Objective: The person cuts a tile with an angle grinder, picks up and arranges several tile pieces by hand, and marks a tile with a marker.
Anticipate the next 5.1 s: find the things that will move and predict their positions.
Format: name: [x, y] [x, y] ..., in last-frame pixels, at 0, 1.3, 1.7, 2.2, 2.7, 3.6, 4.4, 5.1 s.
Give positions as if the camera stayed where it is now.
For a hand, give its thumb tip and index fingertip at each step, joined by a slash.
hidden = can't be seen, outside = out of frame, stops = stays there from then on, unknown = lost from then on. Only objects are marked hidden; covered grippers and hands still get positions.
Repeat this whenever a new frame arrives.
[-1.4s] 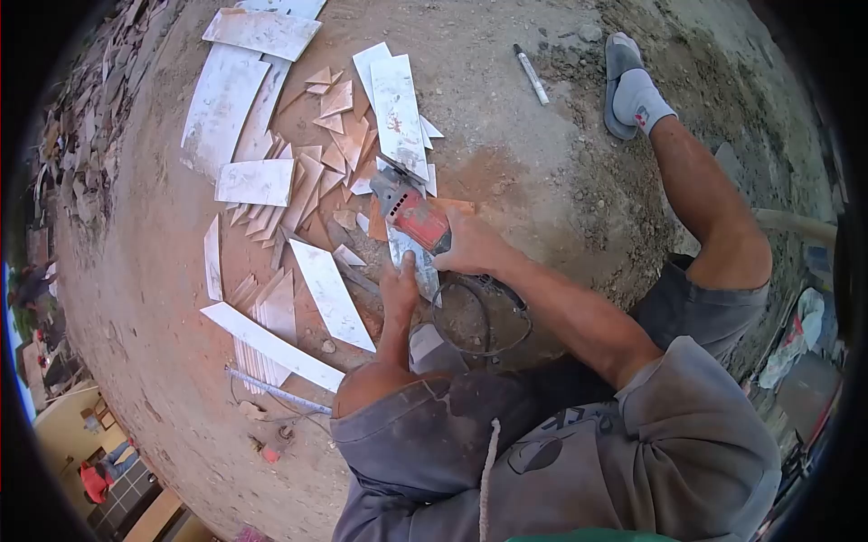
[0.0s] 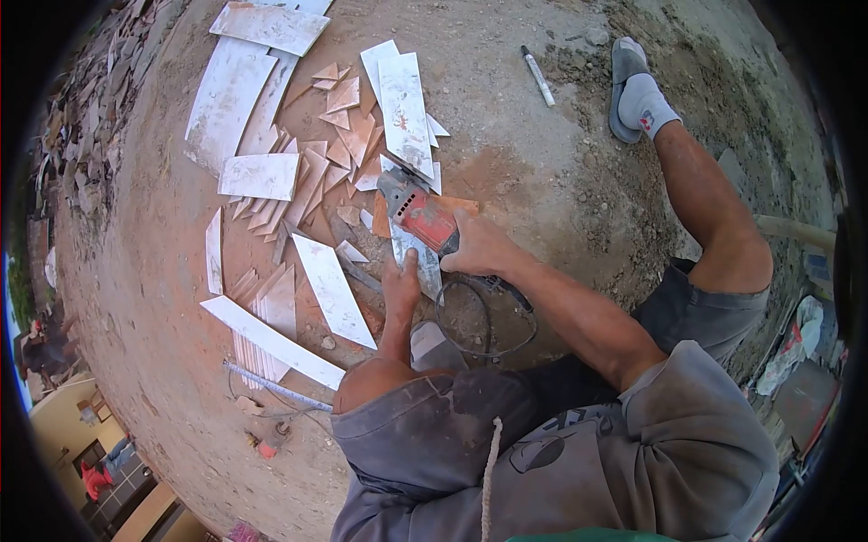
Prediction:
red angle grinder: [422, 217] [456, 189] [427, 213] [463, 206] hidden [542, 47] [561, 52] [558, 58]
smudged white angled tile piece: [416, 260] [306, 401] [375, 474] [394, 472] [375, 469] stops
white parallelogram tile piece: [332, 290] [332, 290] [332, 290] [332, 290] [332, 290] [318, 269] [393, 94] [401, 101]
smudged white tile offcut with one square end: [404, 111] [404, 111] [404, 111] [404, 111] [404, 111] [404, 111] [404, 111] [408, 92]
left hand: [412, 250]/[406, 249] [312, 417]/[315, 403] [383, 483]/[383, 475] [394, 482]/[399, 481] [304, 481]/[307, 472] [363, 301]/[308, 296] [428, 122]/[381, 120] [434, 137]/[385, 126]
right hand: [449, 261]/[460, 225] [467, 232]/[470, 209] [439, 247]/[444, 231] [478, 251]/[479, 226] [792, 165]/[771, 101] [551, 91]/[544, 69] [563, 88]/[563, 73] [561, 93]/[563, 81]

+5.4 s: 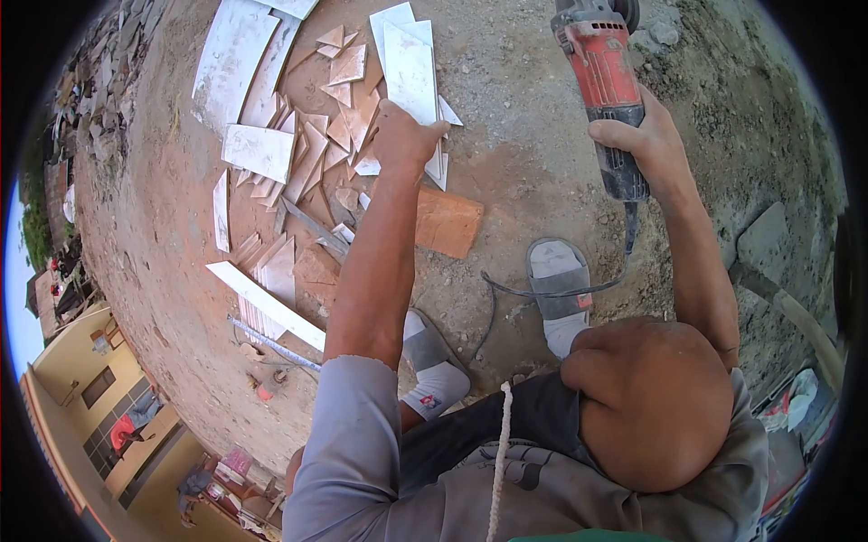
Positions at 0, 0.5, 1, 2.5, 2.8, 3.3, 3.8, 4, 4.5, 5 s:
red angle grinder: [605, 79] [605, 78] [600, 76] [548, 97] [534, 97] [486, 103] [487, 100] [505, 102] [591, 95] [574, 100]
white parallelogram tile piece: [410, 79] [409, 76] [409, 73] [291, 336] [278, 323] [265, 305] [257, 308] [269, 289] [378, 242] [386, 226]
long white tile strip: [266, 305] [266, 305] [266, 305] [266, 305] [266, 305] [268, 312] [266, 318] [262, 285] [369, 252] [377, 234]
smudged white tile offcut with one square end: [422, 65] [421, 62] [422, 58] [404, 69] stops
left hand: [445, 130]/[392, 110] [445, 121]/[389, 109] [441, 120]/[388, 108] [329, 343]/[308, 355] [309, 331]/[290, 346] [293, 309]/[272, 324] [288, 314]/[266, 321] [306, 314]/[266, 310] [366, 275]/[348, 235] [370, 260]/[356, 215]
right hand: [597, 128]/[605, 97] [597, 132]/[607, 98] [595, 135]/[606, 100] [546, 148]/[555, 118] [530, 149]/[547, 120] [484, 157]/[509, 125] [484, 154]/[504, 118] [504, 157]/[516, 120] [584, 150]/[592, 116] [565, 159]/[576, 121]

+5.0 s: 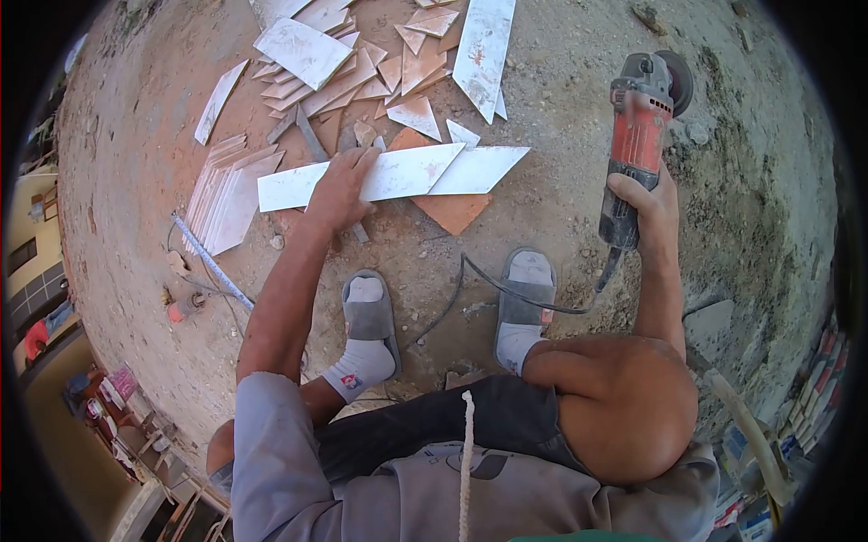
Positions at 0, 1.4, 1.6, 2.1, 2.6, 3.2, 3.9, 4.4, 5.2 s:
red angle grinder: [637, 141] [637, 143] [636, 142] [639, 144] [640, 145] [638, 147] [637, 147] [646, 158] [643, 160]
white parallelogram tile piece: [400, 173] [470, 166] [472, 167] [471, 167] [441, 169] [440, 170] [412, 201] [426, 176] [420, 192]
long white tile strip: [391, 176] [395, 172] [394, 173] [394, 174] [389, 174] [393, 173] [362, 133] [427, 115] [431, 122]
left hand: [365, 201]/[377, 150] [462, 196]/[470, 145] [465, 196]/[475, 144] [462, 194]/[468, 144] [391, 193]/[398, 208] [383, 179]/[383, 178] [364, 158]/[367, 152] [420, 116]/[418, 115] [424, 137]/[417, 125]
right hand: [616, 178]/[625, 158] [618, 182]/[630, 160] [617, 181]/[630, 160] [621, 182]/[634, 162] [619, 179]/[625, 157] [617, 185]/[626, 158] [615, 186]/[623, 160] [626, 196]/[633, 173] [624, 200]/[636, 169]

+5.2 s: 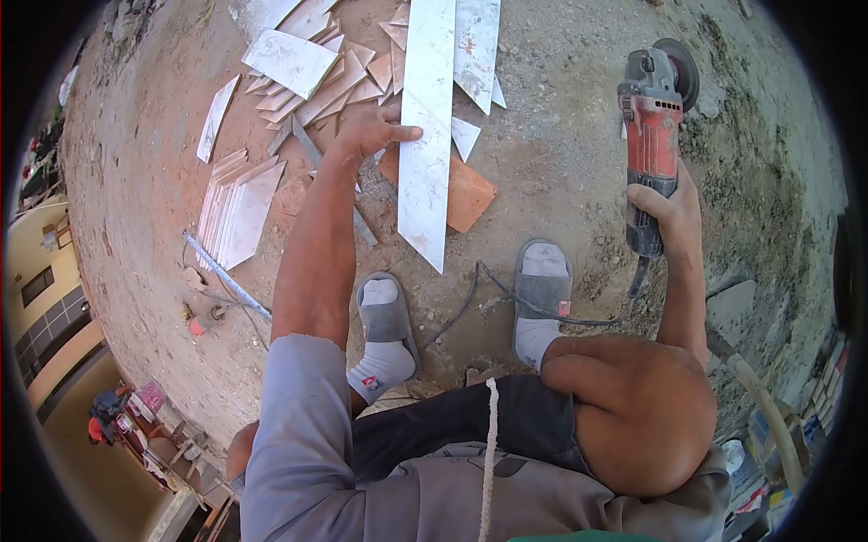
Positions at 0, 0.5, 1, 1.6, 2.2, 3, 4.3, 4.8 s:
red angle grinder: [652, 144] [647, 147] [638, 149] [635, 152] [638, 152] [639, 153] [448, 163] [432, 171]
white parallelogram tile piece: [423, 192] [421, 194] [420, 200] [420, 195] [419, 195] [421, 193] [429, 199] [422, 212]
long white tile strip: [427, 119] [427, 123] [424, 138] [427, 129] [426, 130] [427, 122] [428, 130] [436, 72]
left hand: [421, 136]/[414, 124] [420, 136]/[408, 108] [398, 233]/[387, 230] [443, 268]/[423, 275] [446, 267]/[423, 277] [407, 226]/[384, 219] [410, 192]/[416, 202] [410, 189]/[407, 200]
right hand: [635, 189]/[646, 153] [629, 190]/[639, 158] [618, 192]/[626, 166] [615, 198]/[626, 161] [619, 198]/[628, 161] [621, 197]/[628, 161] [447, 236]/[475, 181] [446, 230]/[475, 191]

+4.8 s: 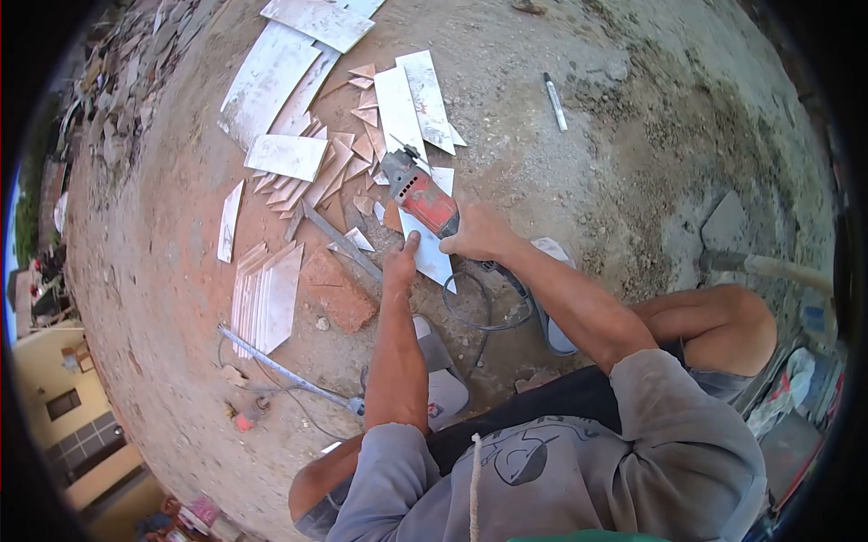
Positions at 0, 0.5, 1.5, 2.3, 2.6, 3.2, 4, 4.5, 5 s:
red angle grinder: [425, 202] [430, 205] [435, 212] [405, 189] [398, 185] [403, 188] [413, 197] [431, 208] [439, 213]
right hand: [449, 242]/[462, 209] [454, 248]/[461, 210] [462, 252]/[469, 215] [434, 230]/[444, 197] [427, 229]/[437, 192] [436, 227]/[442, 193] [444, 237]/[452, 205] [460, 248]/[466, 213] [471, 255]/[476, 220]

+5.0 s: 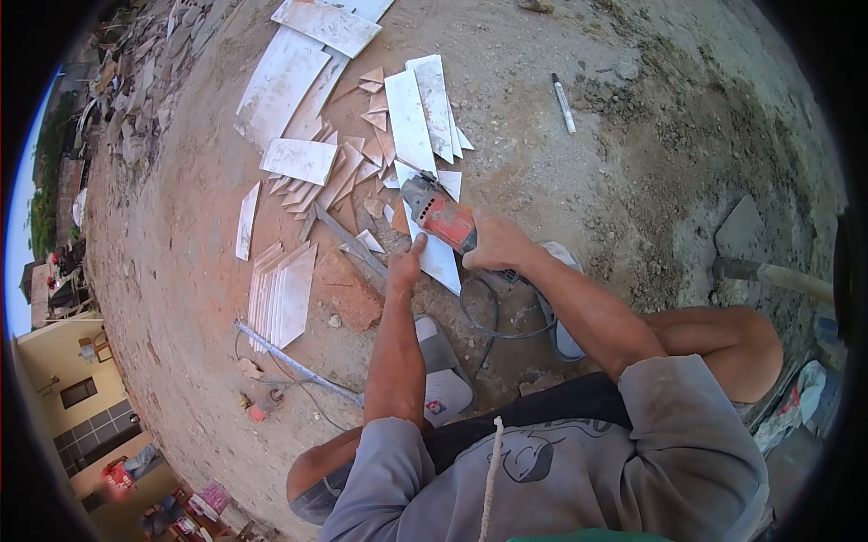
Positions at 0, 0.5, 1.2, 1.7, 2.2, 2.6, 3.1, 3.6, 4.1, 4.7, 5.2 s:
red angle grinder: [443, 218] [482, 158] [407, 197] stops
white parallelogram tile piece: [437, 257] [423, 213] [347, 256] [351, 269] stops
left hand: [422, 234]/[424, 251] [455, 245]/[403, 227] [371, 280]/[339, 273] [424, 243]/[425, 249] [423, 245]/[424, 252] [423, 245]/[424, 254] [423, 246]/[424, 254] [421, 242]/[428, 250] [418, 233]/[421, 238] [415, 225]/[425, 236] [412, 224]/[426, 235]
right hand: [473, 260]/[481, 225] [485, 214]/[495, 168] [430, 238]/[446, 204] [425, 227]/[437, 201] stops

